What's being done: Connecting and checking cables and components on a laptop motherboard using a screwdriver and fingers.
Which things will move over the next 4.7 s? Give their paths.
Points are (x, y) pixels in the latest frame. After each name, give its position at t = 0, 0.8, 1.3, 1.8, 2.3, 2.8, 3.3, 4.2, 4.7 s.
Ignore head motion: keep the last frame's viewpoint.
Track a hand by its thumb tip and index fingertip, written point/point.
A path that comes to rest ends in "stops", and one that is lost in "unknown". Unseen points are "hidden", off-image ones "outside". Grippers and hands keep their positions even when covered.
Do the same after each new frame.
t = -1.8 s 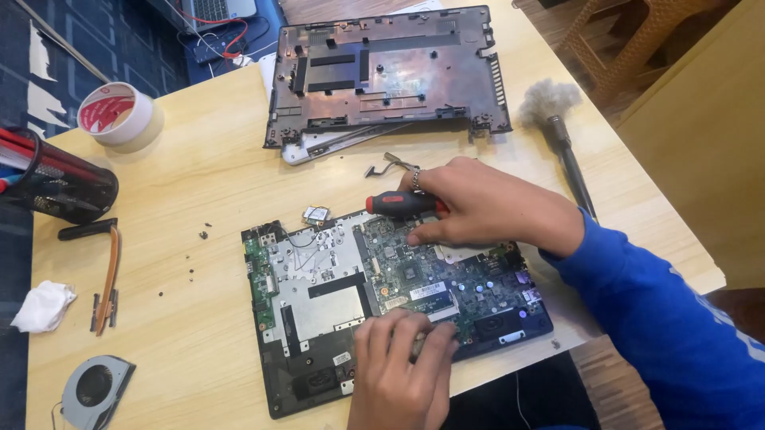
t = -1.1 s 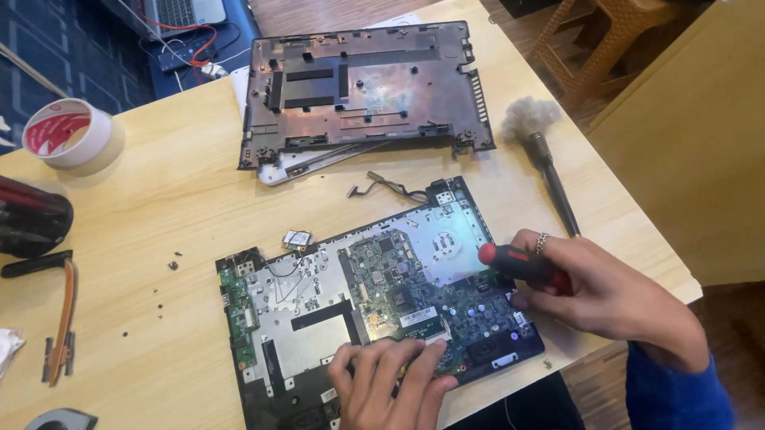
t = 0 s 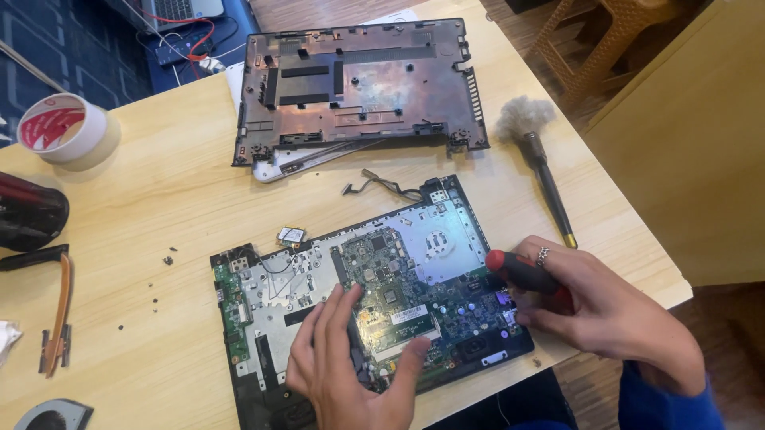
red and black screwdriver: (533, 279) (539, 276) (540, 268) (526, 279) (534, 273) (536, 265) (539, 252) (522, 273) (527, 271)
laptop motherboard: (421, 299) (426, 306) (425, 301) (429, 301) (424, 300) (416, 305) (423, 316) stops
left hand: (428, 333)/(360, 289) (374, 335)/(327, 285) (391, 344)/(369, 308) (432, 343)/(414, 306) (432, 349)/(429, 322) (411, 367)/(411, 329) (142, 271)/(145, 260) (168, 254)/(171, 258) (155, 249)/(159, 256)
right hand: (516, 312)/(521, 298) (514, 315)/(537, 300) (523, 309)/(505, 282) (518, 308)/(513, 297) (511, 311)/(523, 297) (504, 299)/(518, 290) (502, 284)/(510, 262) (487, 302)/(500, 276) (490, 303)/(509, 285)

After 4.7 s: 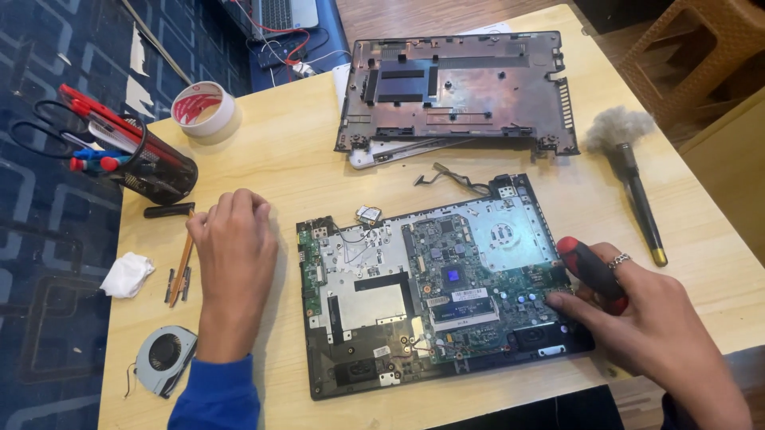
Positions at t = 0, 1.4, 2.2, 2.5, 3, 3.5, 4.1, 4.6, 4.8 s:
red and black screwdriver: (594, 274) (714, 298) (693, 309) (691, 310) (690, 313) (686, 286) (628, 204) (557, 135) (504, 117)
left hand: (264, 209)/(265, 216) (498, 257)/(498, 291) (501, 262)/(502, 293) (502, 263)/(500, 294) (507, 268)/(498, 294) (385, 210)/(394, 202) (300, 194)/(314, 188) (407, 249)/(396, 204) (413, 255)/(397, 203)
right hand: (552, 299)/(573, 286) (693, 295)/(689, 281) (666, 305)/(679, 288) (664, 309)/(678, 289) (655, 314)/(674, 292) (678, 285)/(670, 270) (636, 192)/(635, 188) (526, 132)/(536, 138) (471, 115)/(486, 116)

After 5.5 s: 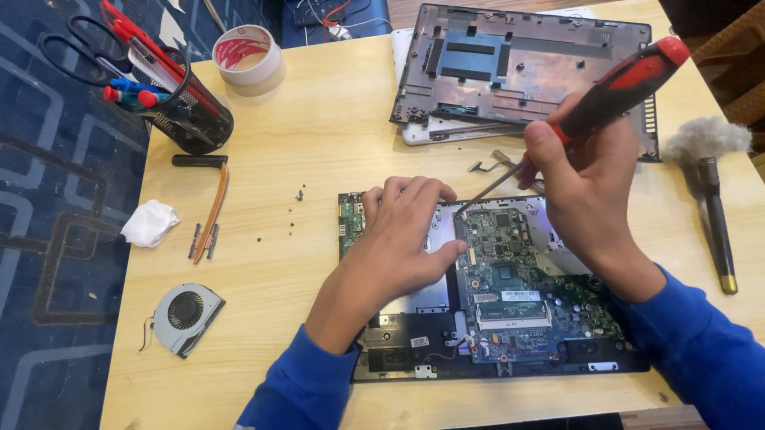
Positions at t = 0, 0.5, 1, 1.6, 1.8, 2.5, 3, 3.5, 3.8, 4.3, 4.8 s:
red and black screwdriver: (578, 123) (570, 125) (575, 131) (573, 137) (574, 137) (579, 139) (579, 136) (575, 126) (574, 125) (578, 127) (572, 144)
left hand: (464, 244)/(452, 212) (463, 244)/(452, 216) (462, 245)/(447, 222) (447, 232)/(448, 222) (448, 231)/(449, 221) (442, 228)/(453, 221) (447, 231)/(450, 212) (451, 231)/(452, 213) stops
right hand: (528, 125)/(550, 119) (520, 130)/(541, 123) (522, 134)/(544, 133) (518, 142)/(537, 150) (517, 143)/(537, 150) (521, 142)/(540, 148) (524, 141)/(540, 148) (531, 129)/(544, 129) (530, 127)/(546, 128) (529, 130)/(545, 129) (510, 152)/(530, 160)

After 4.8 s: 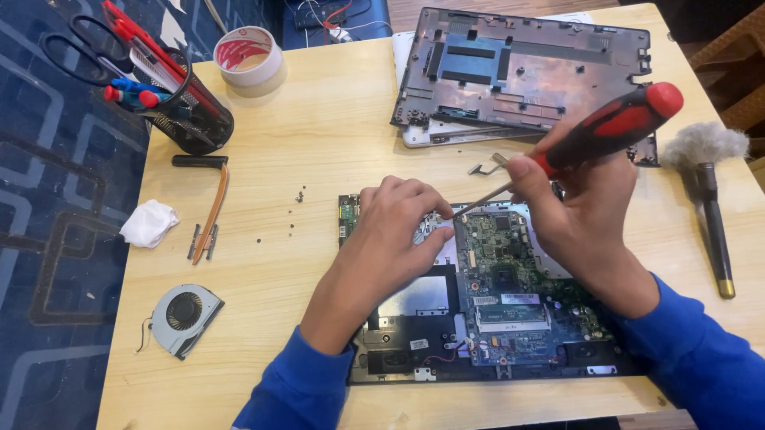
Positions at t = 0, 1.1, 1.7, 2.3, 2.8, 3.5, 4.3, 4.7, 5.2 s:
red and black screwdriver: (570, 148) (493, 130) (502, 121) (501, 134) (505, 130) (505, 138) (489, 132) stops
left hand: (450, 229)/(449, 220) (468, 206)/(473, 190) (470, 203)/(475, 192) (471, 212)/(467, 196) (465, 206)/(466, 204) stops
right hand: (509, 155)/(529, 164) (460, 181)/(465, 143) (500, 162)/(476, 133) (476, 182)/(472, 156) (488, 171)/(474, 146) (486, 179)/(468, 160) (486, 175)/(466, 153) (485, 175)/(461, 139) (478, 171)/(463, 149)

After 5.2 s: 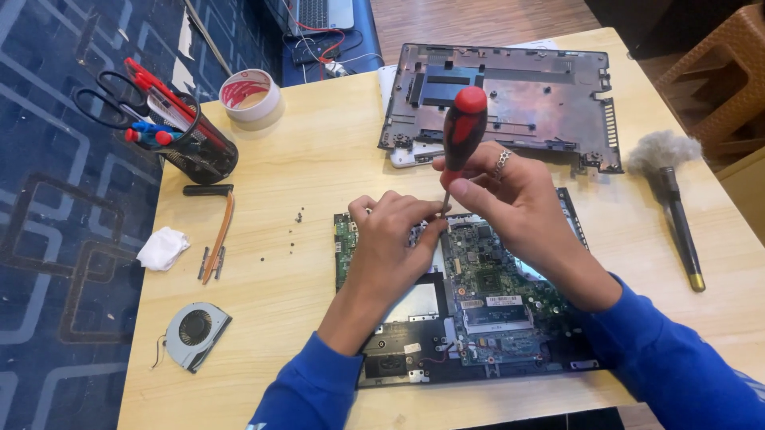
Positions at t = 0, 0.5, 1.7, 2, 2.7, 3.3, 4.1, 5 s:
red and black screwdriver: (458, 148) (449, 149) (472, 148) (467, 152) (462, 150) (503, 148) (547, 132) (551, 149)
left hand: (447, 221)/(449, 212) (449, 220)/(447, 215) (447, 222)/(455, 212) (449, 224)/(452, 220) (446, 220)/(454, 223) (425, 208)/(426, 168) (296, 201)/(293, 205) (390, 186)/(396, 210)
right hand: (450, 186)/(437, 168) (447, 196)/(446, 164) (460, 191)/(436, 166) (443, 197)/(442, 178) (448, 186)/(435, 174) (456, 177)/(456, 169) (502, 142)/(514, 120) (501, 160)/(558, 127)

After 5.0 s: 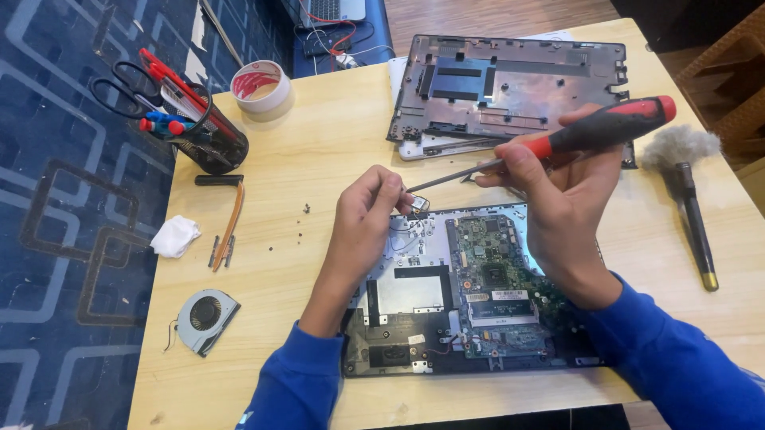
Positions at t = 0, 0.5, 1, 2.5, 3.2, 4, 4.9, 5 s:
red and black screwdriver: (559, 141) (559, 140) (559, 141) (631, 124) (624, 123) (615, 125) (610, 128) (606, 129)
left hand: (396, 177)/(402, 201) (400, 179)/(406, 200) (405, 182)/(408, 201) (463, 241)/(465, 217) (463, 240)/(474, 211) (481, 215)/(470, 215) stops
right hand: (508, 152)/(567, 118) (507, 152)/(567, 119) (507, 153)/(562, 123) (584, 131)/(639, 91) (582, 126)/(626, 96) (574, 128)/(623, 93) (569, 132)/(612, 103) (567, 133)/(609, 104)

